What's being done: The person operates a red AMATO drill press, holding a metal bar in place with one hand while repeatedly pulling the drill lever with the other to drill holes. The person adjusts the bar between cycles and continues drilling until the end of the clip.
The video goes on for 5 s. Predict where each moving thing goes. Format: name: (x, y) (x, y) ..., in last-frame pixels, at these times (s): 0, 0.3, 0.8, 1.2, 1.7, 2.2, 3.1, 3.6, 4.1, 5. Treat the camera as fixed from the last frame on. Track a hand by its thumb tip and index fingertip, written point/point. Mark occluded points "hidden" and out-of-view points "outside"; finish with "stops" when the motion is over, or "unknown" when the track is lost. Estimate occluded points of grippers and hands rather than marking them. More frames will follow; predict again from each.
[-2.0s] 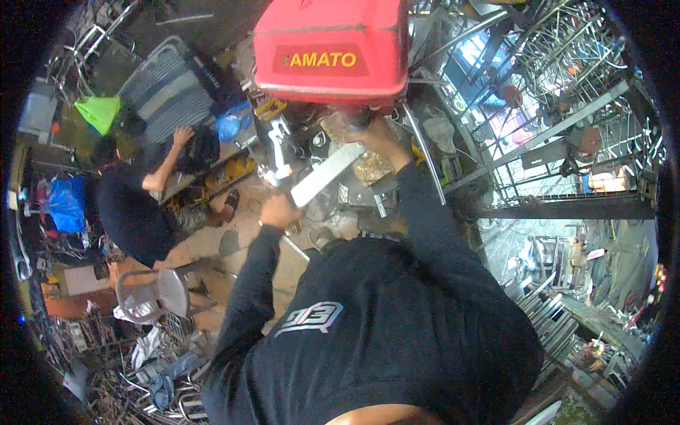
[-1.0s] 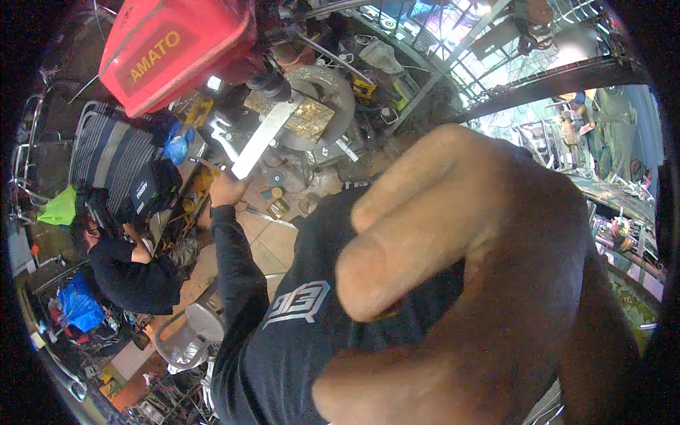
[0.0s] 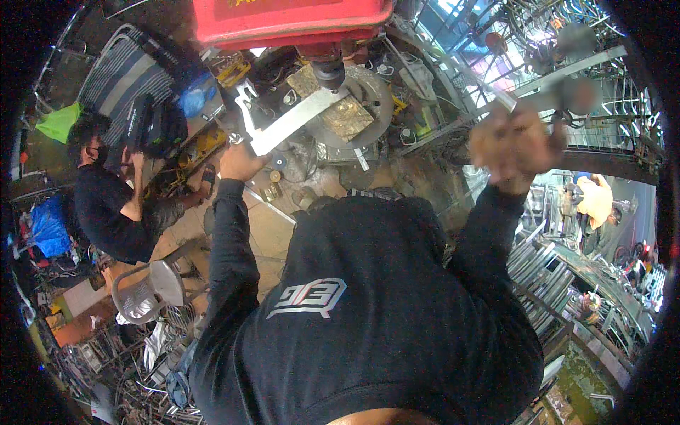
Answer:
spoked drill press feed lever: (409, 27) (409, 27) (409, 27) (409, 27) (402, 11) (413, 30) (405, 26) (405, 26) (405, 26) (409, 3)
left hand: (270, 156)/(252, 142) (273, 160)/(257, 145) (274, 159)/(261, 141) (274, 163)/(263, 146) (278, 163)/(266, 149) (279, 160)/(265, 148) (276, 161)/(267, 148) (282, 160)/(265, 139) (278, 162)/(261, 146) (268, 156)/(252, 140)
right hand: (491, 109)/(452, 114) (331, 102)/(350, 69) (338, 92)/(341, 68) (472, 92)/(436, 57) outside (523, 29)/(498, 52) (478, 82)/(469, 76) (313, 85)/(315, 68) (522, 30)/(503, 13) outside

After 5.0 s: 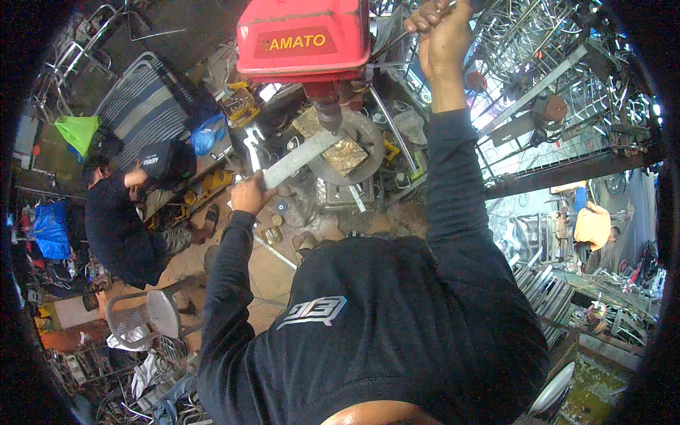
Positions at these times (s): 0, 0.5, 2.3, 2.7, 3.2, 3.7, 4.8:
flat silver metal bar: (301, 158) (301, 158) (306, 159) (307, 174) (309, 165) (303, 159) (298, 167)
spoked drill press feed lever: (387, 51) (386, 53) (391, 53) (388, 68) stops
left hand: (273, 191)/(260, 175) (273, 190)/(258, 174) (282, 189)/(266, 179) (300, 207)/(278, 202) (290, 200)/(274, 196) (280, 190)/(265, 181) (282, 197)/(269, 180)
right hand: outside/(443, 8) (470, 4)/(445, 17) outside/(445, 7) (315, 130)/(339, 111) (355, 124)/(356, 110) (475, 56)/(457, 84) (308, 114)/(319, 101)

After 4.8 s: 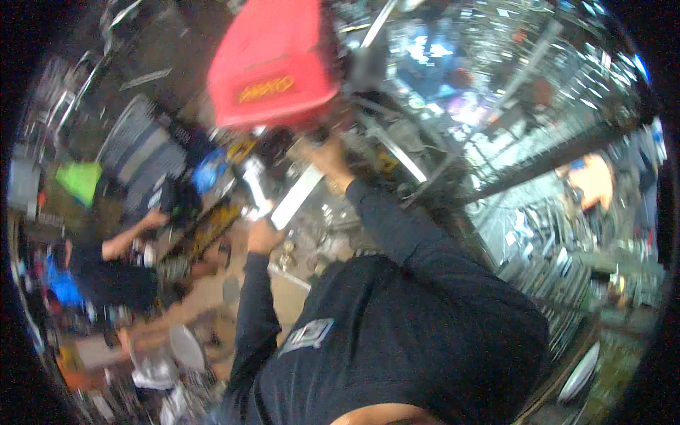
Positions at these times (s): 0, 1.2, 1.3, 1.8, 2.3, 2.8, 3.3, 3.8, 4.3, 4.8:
spoked drill press feed lever: (359, 87) (359, 87) (359, 87) (364, 104) (368, 100) (363, 96) (363, 96) (363, 96) (363, 76) (362, 89)
right hand: (298, 145)/(308, 130) (435, 57)/(424, 63) (429, 103)/(426, 99) (384, 166)/(385, 171) (366, 140)/(381, 146) (347, 153)/(340, 138) (323, 156)/(324, 144) (422, 16)/(403, 19) (413, 7)/(416, 38) (419, 46)/(419, 81)

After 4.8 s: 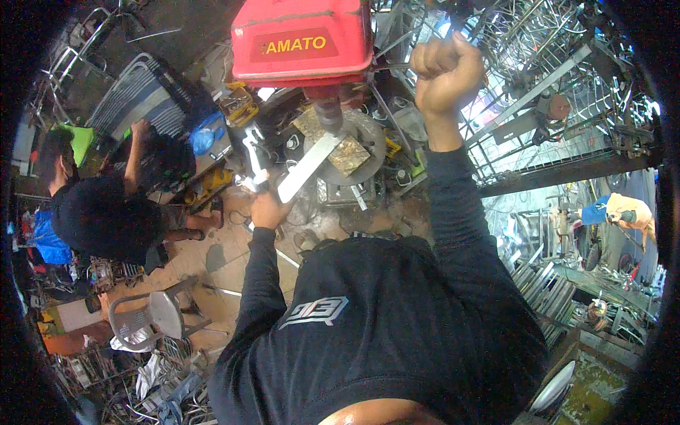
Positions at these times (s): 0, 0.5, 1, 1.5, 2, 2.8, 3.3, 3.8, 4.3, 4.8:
spoked drill press feed lever: (389, 67) (390, 71) (390, 76) (390, 78) (389, 80) (390, 83) (386, 60) (384, 69) (384, 69) (382, 52)
left hand: (293, 199)/(278, 192) (294, 199)/(277, 193) (293, 199)/(276, 192) (293, 198)/(277, 192) (291, 198)/(275, 190) (288, 192)/(272, 183) (287, 195)/(278, 183) (292, 194)/(276, 178) (288, 195)/(274, 179) (288, 195)/(270, 187)
right hand: (461, 35)/(453, 69) (464, 56)/(450, 87) (462, 67)/(447, 98) (460, 73)/(443, 102) (458, 78)/(444, 107) (461, 82)/(443, 112) (434, 4)/(423, 3) (310, 120)/(323, 104) (431, 91)/(422, 87) outside

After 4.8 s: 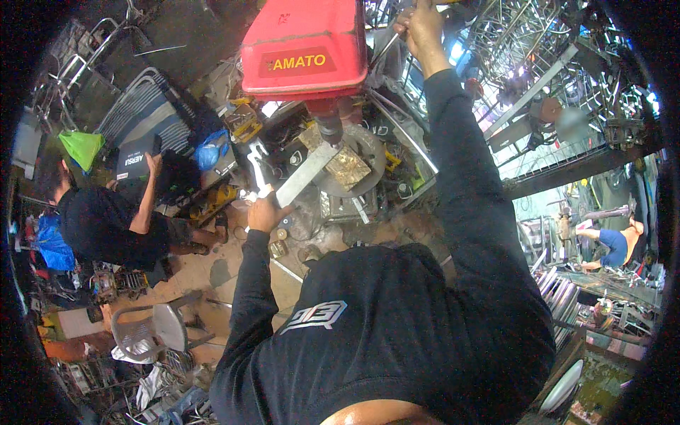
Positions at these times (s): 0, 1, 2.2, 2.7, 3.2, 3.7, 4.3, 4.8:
flat silver metal bar: (306, 174) (308, 176) (306, 172) (311, 177) (309, 176) (308, 172) (306, 177) (289, 177)
spoked drill press feed lever: (378, 68) (383, 67) (385, 74) (385, 69) (385, 91) (380, 68) (378, 73) (377, 74)
left hand: (292, 208)/(275, 200) (290, 209)/(272, 196) (285, 204)/(267, 196) (295, 211)/(281, 195) (293, 209)/(279, 195) (292, 203)/(275, 194) (282, 215)/(276, 191) (267, 209)/(264, 203)
right hand: outside (447, 6)/(435, 26) (454, 46)/(437, 72) (450, 26)/(439, 59) (456, 85)/(439, 112) outside/(430, 9) (407, 2)/(408, 12) (396, 32)/(394, 29)

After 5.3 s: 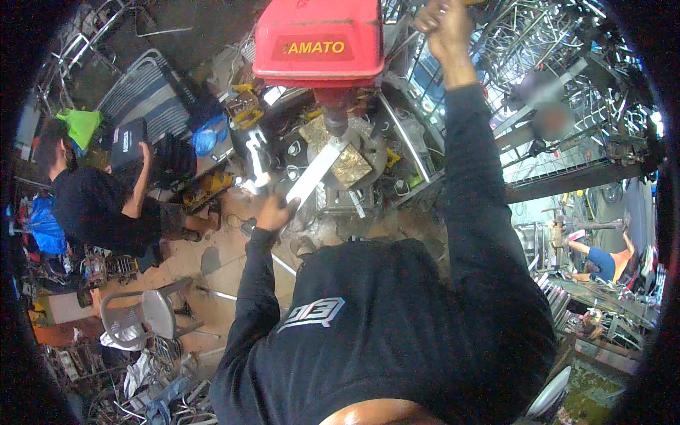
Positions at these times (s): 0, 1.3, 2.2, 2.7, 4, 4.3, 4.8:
flat silver metal bar: (313, 175) (313, 170) (308, 167) stops
spoked drill press feed lever: (393, 60) (394, 72) (394, 72) (397, 64) (398, 66) (399, 67) (397, 75)
left hand: (296, 201)/(288, 196) (296, 203)/(288, 184) (292, 198)/(281, 181) (283, 189)/(267, 177) (282, 189)/(266, 176) (283, 190)/(267, 177) (289, 194)/(273, 184)
right hand: outside/(445, 11) (418, 127)/(418, 122) (471, 74)/(459, 66) (462, 9)/(455, 35) (463, 23)/(457, 51) (465, 30)/(453, 62) (464, 53)/(450, 83)

